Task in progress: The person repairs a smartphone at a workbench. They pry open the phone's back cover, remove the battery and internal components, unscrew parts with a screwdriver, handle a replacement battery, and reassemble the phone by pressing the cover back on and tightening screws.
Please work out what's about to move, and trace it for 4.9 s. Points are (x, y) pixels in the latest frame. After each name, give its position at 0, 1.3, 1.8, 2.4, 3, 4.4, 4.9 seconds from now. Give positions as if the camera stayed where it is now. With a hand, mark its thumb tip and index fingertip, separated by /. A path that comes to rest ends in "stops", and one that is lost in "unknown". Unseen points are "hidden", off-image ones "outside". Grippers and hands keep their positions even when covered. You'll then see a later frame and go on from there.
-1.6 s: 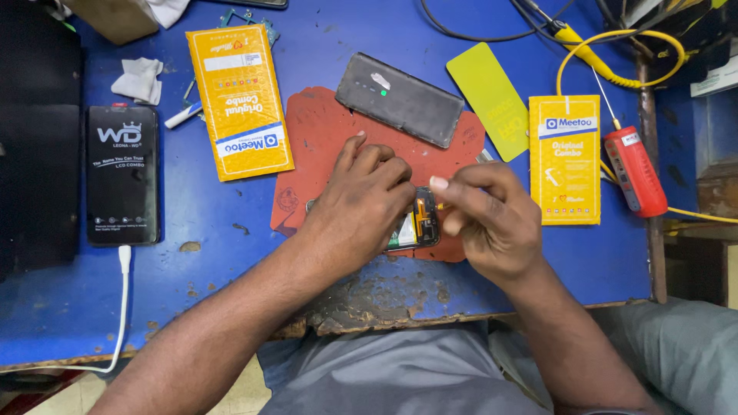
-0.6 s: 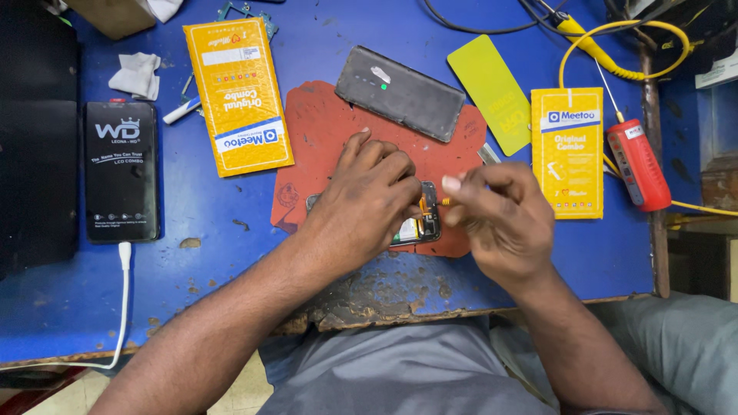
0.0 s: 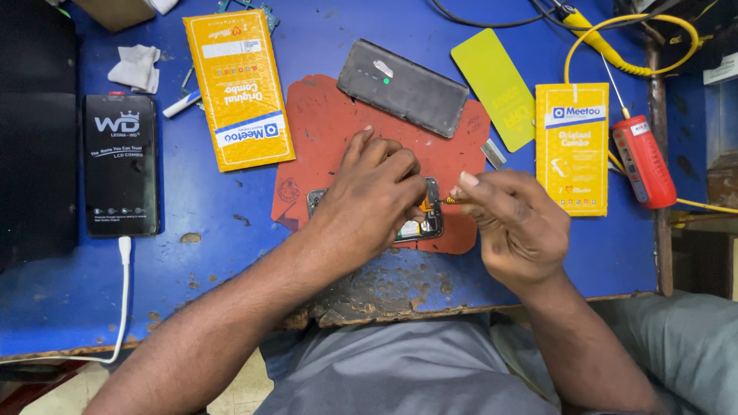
gold precision screwdriver: (473, 202) (450, 215) (453, 214) (455, 208) (461, 210) stops
left hand: (418, 210)/(419, 193) (404, 202)/(415, 192) (405, 205)/(418, 191) (405, 202)/(418, 191) (411, 213)/(417, 197) (407, 209)/(413, 197) (404, 209)/(416, 197)
right hand: (474, 199)/(467, 176) (456, 225)/(435, 225) (457, 208)/(443, 206) (456, 208)/(440, 195) (458, 207)/(456, 184) (457, 212)/(449, 204) (460, 207)/(450, 204)

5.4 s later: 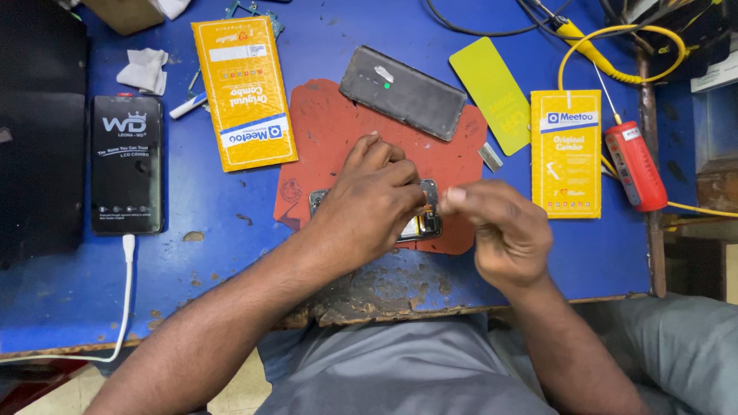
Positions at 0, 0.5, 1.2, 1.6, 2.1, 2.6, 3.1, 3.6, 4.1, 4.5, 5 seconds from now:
gold precision screwdriver: (464, 207) (472, 206) (487, 223) (481, 235) (467, 240) (466, 235) (470, 234) (470, 234) (472, 234) (472, 234) (483, 236)
left hand: (418, 211)/(418, 201) (421, 212)/(419, 199) (423, 221)/(427, 209) (410, 211)/(416, 207) (403, 217)/(407, 213) (403, 216)/(408, 210) (402, 214)/(410, 208) (401, 214)/(409, 210) (407, 218)/(417, 209) (404, 216)/(420, 208) (423, 225)/(420, 211)
right hand: (463, 206)/(455, 195) (462, 215)/(469, 180) (478, 220)/(496, 201) (470, 224)/(479, 208) (442, 249)/(440, 245) (440, 254)/(445, 230) (464, 229)/(457, 219) (461, 231)/(456, 225) (463, 231)/(458, 222) (451, 236)/(462, 222) (473, 233)/(479, 216)

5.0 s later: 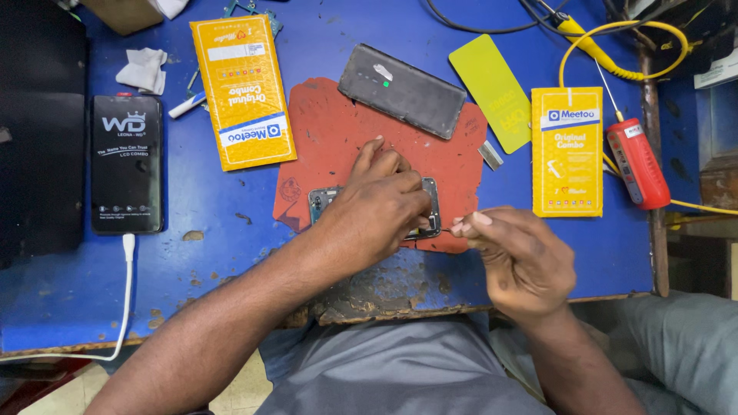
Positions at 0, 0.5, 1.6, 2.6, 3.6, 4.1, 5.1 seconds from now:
gold precision screwdriver: (483, 234) (481, 233) (482, 236) (501, 195) (438, 167) (426, 174) hidden
small black speaker module with orange strip: (432, 207) (432, 207) (432, 207) (432, 207) (432, 207) (429, 213) (448, 208)
left hand: (423, 224)/(420, 210) (412, 220)/(419, 209) (417, 222)/(420, 207) (336, 134)/(339, 132) (407, 229)/(393, 164) (408, 228)/(390, 168) (403, 227)/(386, 173)
right hand: (473, 232)/(479, 214) (466, 230)/(472, 209) (477, 231)/(478, 215) (489, 190)/(499, 169) (463, 194)/(436, 188) (454, 195)/(421, 192) (469, 195)/(471, 195)

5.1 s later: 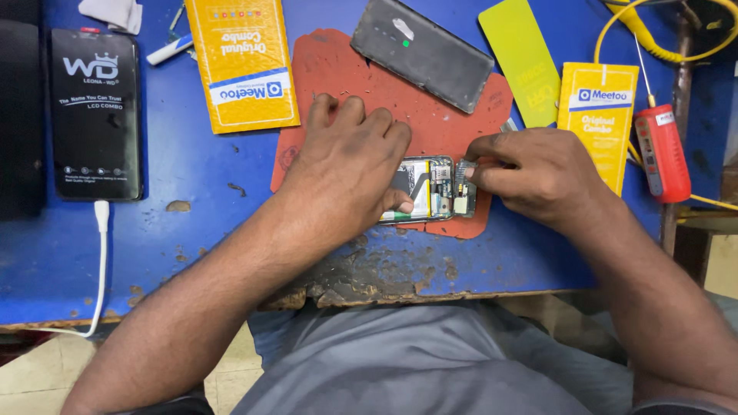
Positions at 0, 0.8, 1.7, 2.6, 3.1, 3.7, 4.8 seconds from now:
opened smartphone body: (383, 191) (384, 190) (384, 195) (408, 167) (403, 152) (403, 156) (384, 192)
gold precision screwdriver: hidden hidden (536, 171) (513, 209) (494, 197) hidden (487, 196)
small black speaker module with orange strip: (464, 189) (494, 193) (457, 155) stops
left hand: (406, 204)/(393, 145) (400, 209)/(388, 146) (283, 60)/(279, 84) (350, 178)/(341, 160) (342, 135)/(340, 143) (347, 140)/(342, 147) (333, 236)/(347, 190)
right hand: (477, 174)/(481, 174) (517, 182)/(510, 178) (509, 166)/(508, 152) (461, 184)/(481, 165) (457, 167)/(473, 158) (460, 199)/(466, 203) (455, 184)/(457, 155)

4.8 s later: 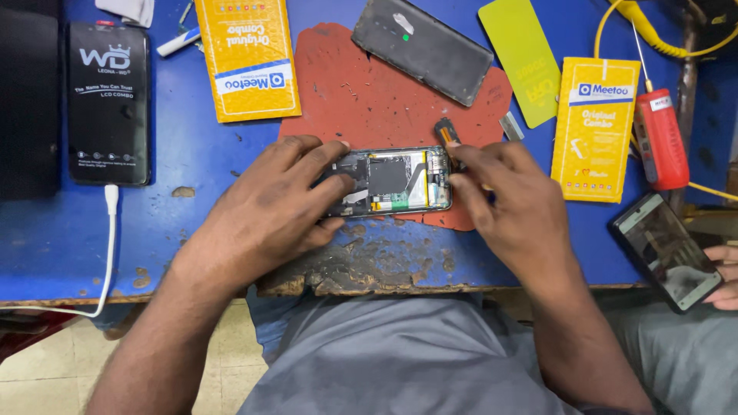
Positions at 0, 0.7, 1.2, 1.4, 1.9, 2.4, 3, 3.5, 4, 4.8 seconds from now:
gold precision screwdriver: (488, 190) (509, 204) (496, 199) (495, 198) (497, 198) (500, 198) (515, 188) hidden hidden hidden
left hand: (334, 228)/(348, 181) (383, 202)/(381, 189) (416, 179)/(418, 160) (418, 181)/(417, 163) (418, 183)/(420, 165) (408, 205)/(410, 189) (407, 230)/(414, 157) (409, 230)/(420, 157) (413, 228)/(418, 158) (404, 233)/(421, 154)
right hand: (456, 179)/(458, 150) (487, 182)/(489, 172) (473, 190)/(477, 176) (472, 190)/(475, 178) (472, 191)/(476, 177) (475, 190)/(480, 182) (498, 186)/(504, 159) (449, 197)/(451, 182) (444, 193)/(453, 180) (452, 208)/(445, 188)

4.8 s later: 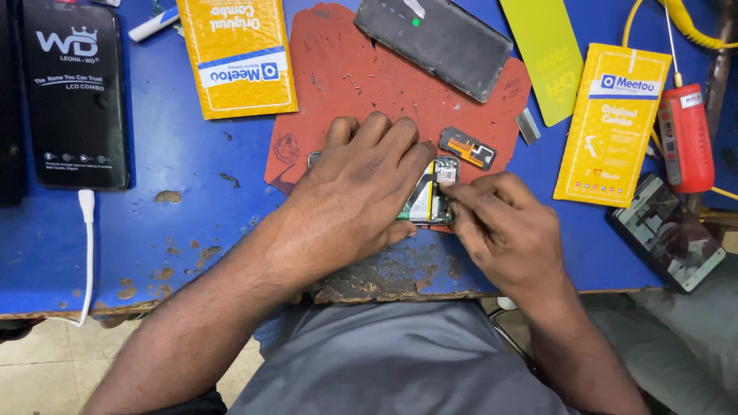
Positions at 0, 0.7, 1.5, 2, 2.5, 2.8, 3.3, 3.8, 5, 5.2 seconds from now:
opened smartphone body: (383, 189) (375, 193) (370, 193) (350, 184) (390, 195) (398, 197) (410, 161) (378, 95) outside outside
gold precision screwdriver: hidden (557, 216) (562, 215) (552, 205) (485, 184) (472, 167) (491, 182) (491, 182) hidden hidden
left hand: (406, 233)/(426, 151) (385, 233)/(441, 173) (386, 245)/(434, 176) (383, 229)/(421, 146) (393, 238)/(404, 158) (420, 223)/(404, 148) (376, 268)/(393, 223) outside outside outside
right hand: (456, 206)/(450, 185) (551, 202)/(563, 162) (536, 211)/(590, 205) (524, 208)/(549, 191) (467, 197)/(477, 169) (454, 194)/(457, 173) (412, 204)/(383, 165) (376, 149)/(366, 95) outside outside

